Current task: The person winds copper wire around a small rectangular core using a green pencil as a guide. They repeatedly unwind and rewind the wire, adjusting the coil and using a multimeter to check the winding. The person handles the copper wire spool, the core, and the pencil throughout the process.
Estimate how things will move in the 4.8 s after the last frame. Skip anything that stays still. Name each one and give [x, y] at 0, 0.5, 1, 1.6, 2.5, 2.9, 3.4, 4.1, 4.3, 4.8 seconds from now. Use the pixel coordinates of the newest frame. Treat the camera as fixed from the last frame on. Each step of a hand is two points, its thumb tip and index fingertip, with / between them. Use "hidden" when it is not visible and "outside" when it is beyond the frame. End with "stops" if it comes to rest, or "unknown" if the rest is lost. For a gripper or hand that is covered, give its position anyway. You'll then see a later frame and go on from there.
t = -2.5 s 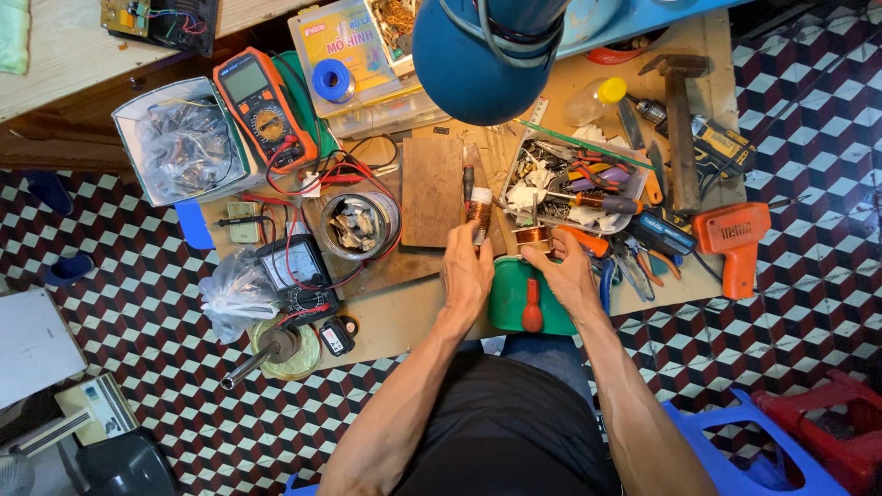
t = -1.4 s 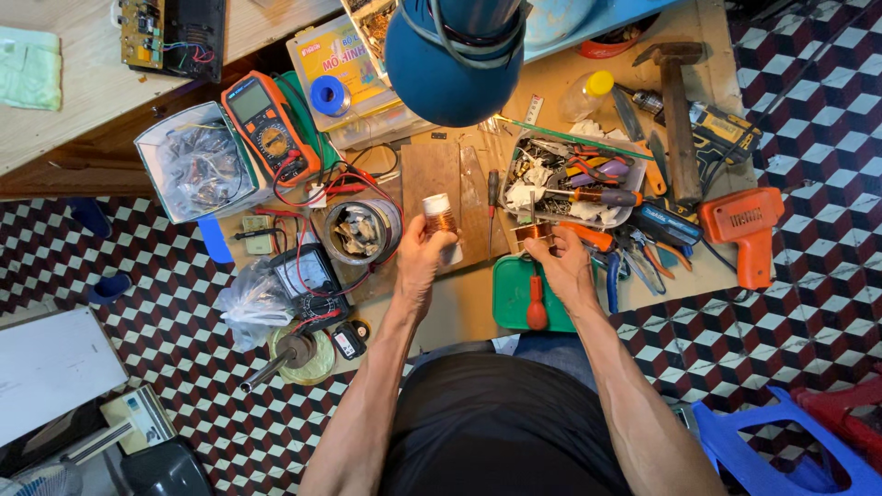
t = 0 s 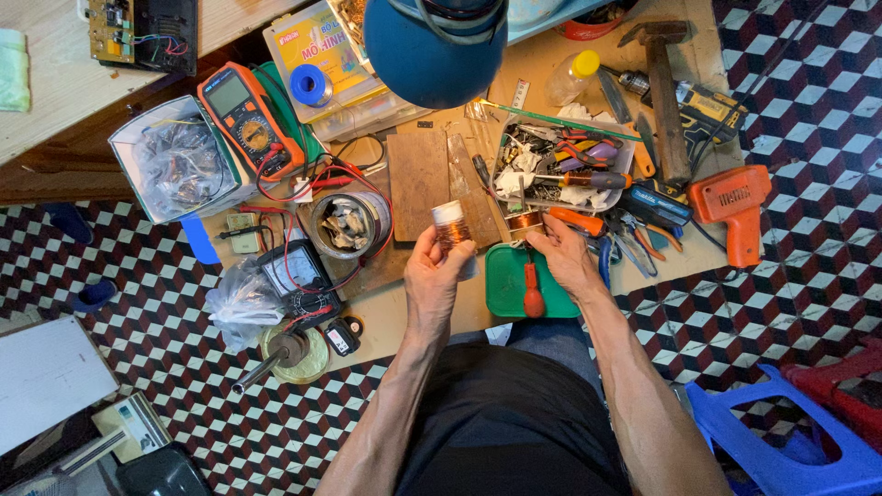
white spool of copper wire: [453, 236] [458, 238] [478, 241] [504, 243] [549, 236] [555, 226] [556, 223] [498, 210] [486, 198] [477, 162]
small rectangular core with copper winding: [525, 225] [522, 227] [511, 232] [513, 234] [516, 236] [521, 236] [524, 234] [465, 220] [456, 209] [443, 175]
left hand: [465, 246]/[452, 223] [472, 249]/[452, 221] [488, 254]/[461, 216] [506, 272]/[483, 234] [531, 261]/[497, 243] [540, 249]/[497, 235] [534, 246]/[513, 237] [475, 229]/[459, 213] [471, 213]/[463, 203] [458, 180]/[434, 172]
right hand: [531, 236]/[543, 215] [529, 238]/[542, 218] [481, 251]/[500, 237] [513, 238]/[498, 221] [561, 226]/[545, 216] [545, 216]/[538, 218] [545, 218]/[541, 210] [500, 197]/[486, 192] [483, 186]/[473, 180] [464, 163]/[469, 142]

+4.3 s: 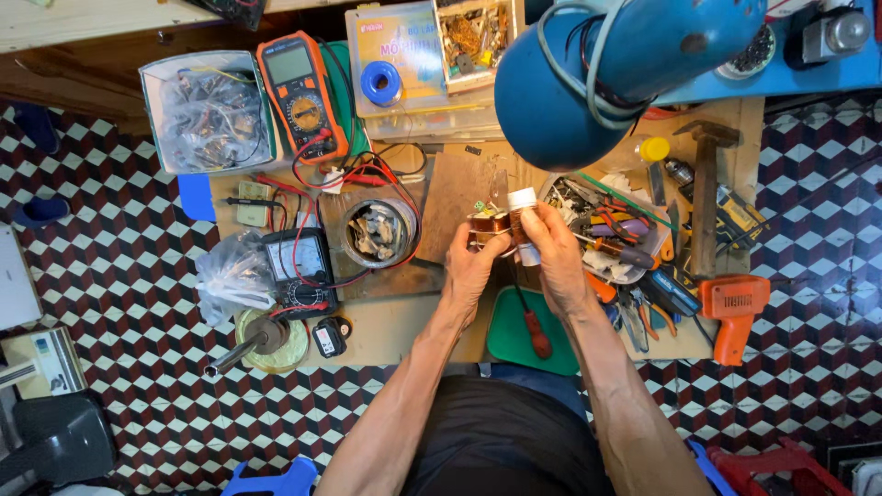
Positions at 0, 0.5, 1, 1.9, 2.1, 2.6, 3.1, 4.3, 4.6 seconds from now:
white spool of copper wire: [525, 226] [528, 189] [534, 191] [553, 195] [548, 204] [583, 237] [628, 307] [530, 277] [534, 283]
small rectangular core with copper winding: [489, 226] [483, 189] [483, 182] [486, 185] [478, 191] [488, 222] [542, 276] [467, 208] [496, 200]
left hand: [505, 235]/[495, 221] [498, 199]/[473, 183] [499, 190]/[479, 175] [475, 190]/[479, 176] [460, 184]/[478, 177] [469, 206]/[491, 199] [527, 262]/[540, 248] [456, 197]/[466, 197] [480, 190]/[487, 190]
right hand: [528, 215]/[515, 204] [517, 187]/[523, 167] [517, 177]/[520, 169] [558, 171]/[541, 160] [557, 181]/[538, 166] [590, 235]/[577, 213] [633, 301]/[616, 280] [535, 270]/[520, 267] [538, 275]/[524, 272]

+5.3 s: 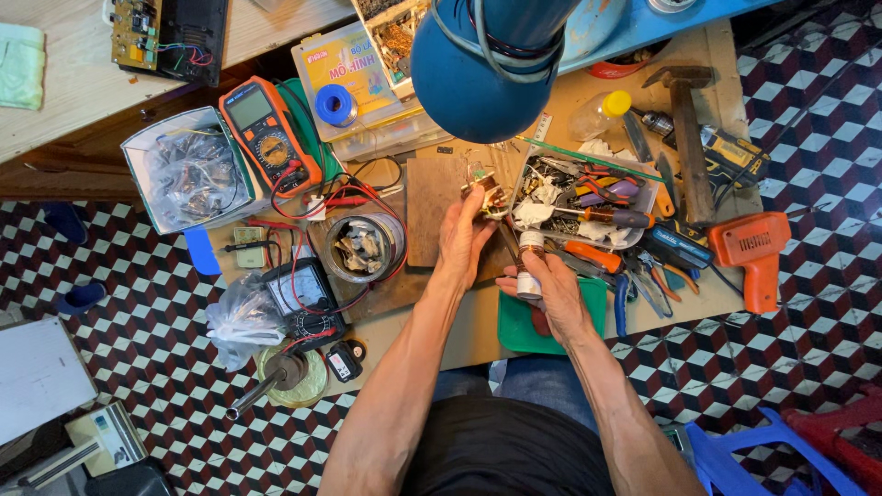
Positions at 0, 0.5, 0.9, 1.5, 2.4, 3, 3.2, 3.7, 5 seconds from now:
white spool of copper wire: [531, 265] [543, 263] [542, 269] [562, 275] [591, 288] [632, 276] [646, 280] [688, 301] [697, 313]
small rectangular core with copper winding: [488, 197] [504, 218] [498, 213] [537, 243] [540, 256] [545, 251] [543, 251] hidden hidden
red-handled screwdriver: [539, 317] [539, 317] [539, 317] [539, 317] [539, 317] [537, 309] [531, 313] [576, 390] [576, 390]
left hand: [473, 192]/[482, 191] [501, 216]/[499, 205] [501, 223]/[487, 199] [539, 248]/[528, 229] [541, 258]/[528, 236] [538, 251]/[519, 227] [533, 253]/[519, 227] [591, 291]/[582, 250] [680, 334]/[647, 296]
right hand: [530, 256]/[520, 255] [549, 252]/[535, 250] [551, 258]/[536, 254] [575, 262]/[552, 252] [597, 281]/[585, 274] [632, 275]/[623, 251] [652, 281]/[637, 254] [719, 305]/[676, 274] [754, 306]/[711, 277]

